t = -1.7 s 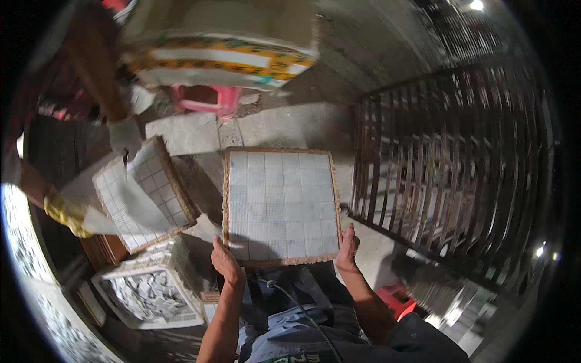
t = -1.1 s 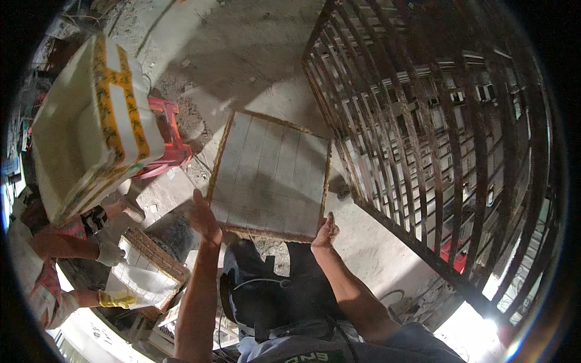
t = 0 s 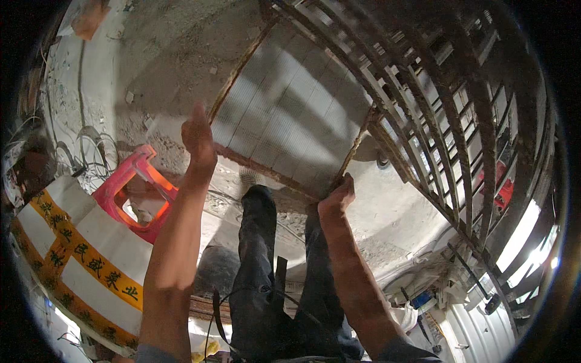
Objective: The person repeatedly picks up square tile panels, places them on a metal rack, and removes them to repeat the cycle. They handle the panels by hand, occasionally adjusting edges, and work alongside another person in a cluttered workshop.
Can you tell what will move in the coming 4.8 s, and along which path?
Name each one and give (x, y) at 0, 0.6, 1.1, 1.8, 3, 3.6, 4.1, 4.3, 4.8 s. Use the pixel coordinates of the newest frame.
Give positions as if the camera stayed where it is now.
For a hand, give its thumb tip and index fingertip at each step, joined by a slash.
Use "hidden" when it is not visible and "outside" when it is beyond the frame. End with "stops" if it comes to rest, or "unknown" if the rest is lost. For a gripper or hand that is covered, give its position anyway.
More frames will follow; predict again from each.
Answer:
square white tile panel on wooden board: (290, 109) (304, 69) (330, 55) (360, 50) hidden hidden hidden hidden hidden
left hand: (202, 103)/(209, 121) (233, 33)/(235, 35) (247, 32)/(254, 40) (282, 34)/(286, 34) (268, 328)/(274, 317) (275, 355)/(276, 348) (295, 349)/(294, 343) (292, 345)/(291, 339) (265, 343)/(264, 338)
right hand: (353, 177)/(341, 174) (353, 137)/(349, 135) (363, 130)/(355, 122) (369, 113)/(363, 107) (407, 212)/(412, 216) (280, 324)/(282, 311) (252, 350)/(254, 344) (240, 338)/(238, 330) (229, 340)/(223, 334)

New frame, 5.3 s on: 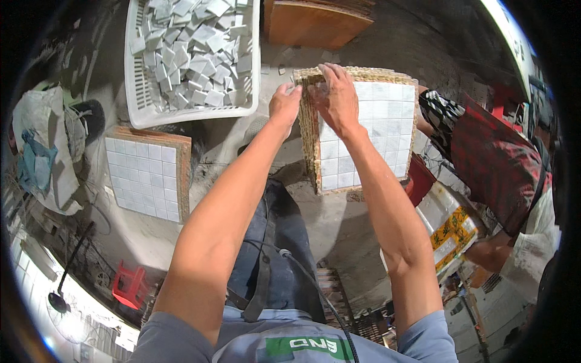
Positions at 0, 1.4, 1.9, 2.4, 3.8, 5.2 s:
square white tile panel on wooden board: (367, 132) (356, 145) (339, 142) (345, 146) (320, 276) (335, 297)
left hand: (296, 90)/(290, 87) (289, 103)/(290, 110) (311, 188)/(305, 189) (325, 200)/(321, 198) (291, 253)/(284, 254) (356, 274)/(356, 270)
right hand: (317, 86)/(324, 68) (291, 141)/(288, 135) (410, 175)/(415, 173) (411, 172)/(409, 169) (303, 305)/(291, 300) (295, 289)/(296, 281)

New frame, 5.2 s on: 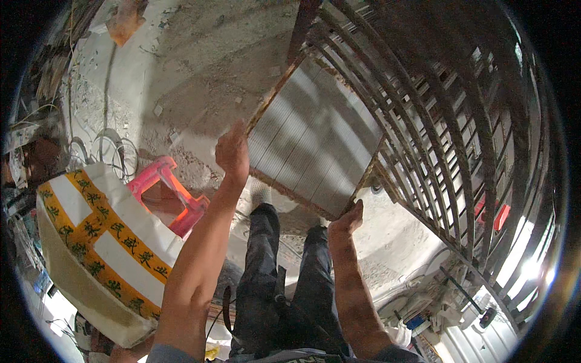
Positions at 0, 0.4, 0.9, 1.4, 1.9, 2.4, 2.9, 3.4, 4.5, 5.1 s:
square white tile panel on wooden board: (313, 136) (314, 107) (327, 92) (353, 82) (350, 81) (345, 80) (356, 84) (361, 83) hidden hidden
left hand: (237, 128)/(233, 129) (248, 80)/(249, 82) (278, 54)/(274, 58) (293, 45)/(286, 39) (292, 69)/(300, 74) (304, 64)/(306, 69) (298, 67)/(305, 78) (270, 282)/(277, 278) (284, 353)/(282, 348) (247, 342)/(249, 335)
right hand: (363, 201)/(351, 196) (359, 172)/(349, 163) (367, 153)/(358, 146) (366, 147)/(368, 148) (367, 152)/(360, 147) (372, 146)/(365, 142) (382, 149)/(372, 145) (353, 211)/(346, 209) (275, 353)/(268, 346) (238, 344)/(235, 344)

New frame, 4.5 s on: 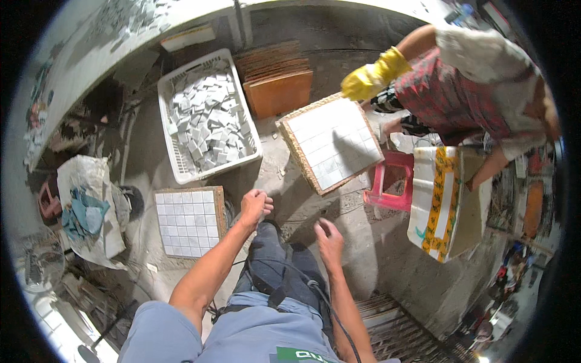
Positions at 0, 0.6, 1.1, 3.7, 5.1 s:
square white tile panel on wooden board: (332, 142) (332, 142) (337, 142) (335, 152) (344, 160)
left hand: (267, 194)/(269, 192) (280, 130)/(276, 134) (284, 119)/(285, 119) (280, 117)/(282, 118) (307, 144)/(292, 149)
right hand: (322, 227)/(326, 221) (292, 123)/(292, 117) (289, 125)/(290, 120) (287, 116)/(292, 113) (375, 203)/(365, 205)

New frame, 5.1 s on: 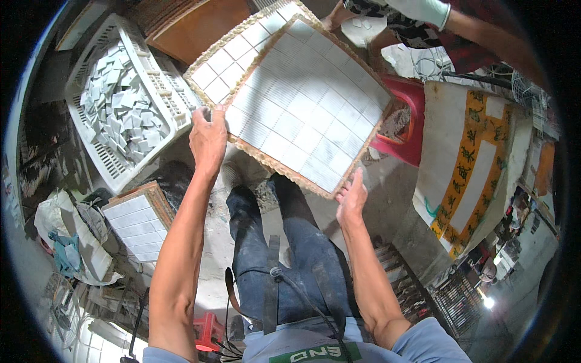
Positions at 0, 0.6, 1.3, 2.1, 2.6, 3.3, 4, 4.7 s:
square white tile panel on wooden board: (304, 104) (317, 106) (295, 218) (184, 307) (197, 317) (220, 347) (251, 347) (278, 318)
left hand: (220, 106)/(207, 116) (221, 95)/(227, 119) (212, 264)/(228, 258) (210, 344)/(212, 327) (249, 347)/(248, 333) (267, 350)/(268, 347) (270, 341)/(267, 328) (260, 313)/(257, 302)
right hand: (360, 170)/(345, 169) (387, 170)/(369, 167) (389, 252)/(367, 252) (252, 298)/(253, 273) (191, 294)/(212, 277) (179, 345)/(188, 329) (217, 360)/(213, 357) (271, 338)/(262, 338)

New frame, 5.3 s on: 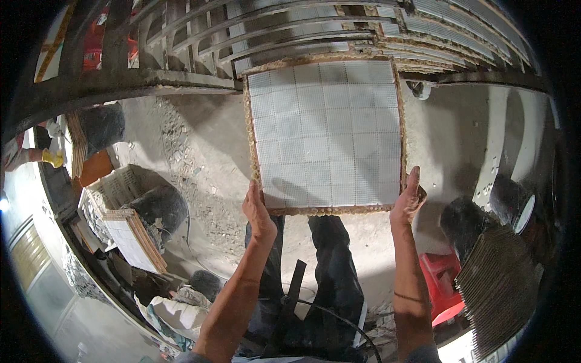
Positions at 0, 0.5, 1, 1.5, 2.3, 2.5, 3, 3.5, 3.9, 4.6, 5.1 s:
square white tile panel on wooden board: (325, 132) (325, 129) (326, 127) (323, 125) (322, 116) (323, 116) (327, 105) (324, 78) (317, 72) (316, 56) (308, 54)
left hand: (250, 184)/(261, 181) (251, 177)/(261, 173) (249, 174)/(259, 173) (253, 173)/(263, 172) (261, 168)/(275, 166) (261, 166)/(274, 162) (251, 147)/(259, 139) (246, 127)/(252, 119) (243, 116)/(255, 113) (241, 118)/(248, 111) (248, 121)/(258, 121)
right hand: (411, 168)/(406, 190) (415, 161)/(406, 181) (412, 157)/(407, 179) (413, 142)/(407, 164) (419, 135)/(412, 135) (419, 135)/(414, 134) (415, 131)/(413, 133) (412, 97)/(408, 99) (411, 94)/(406, 95) (412, 71)/(407, 75) (399, 100)/(390, 99)

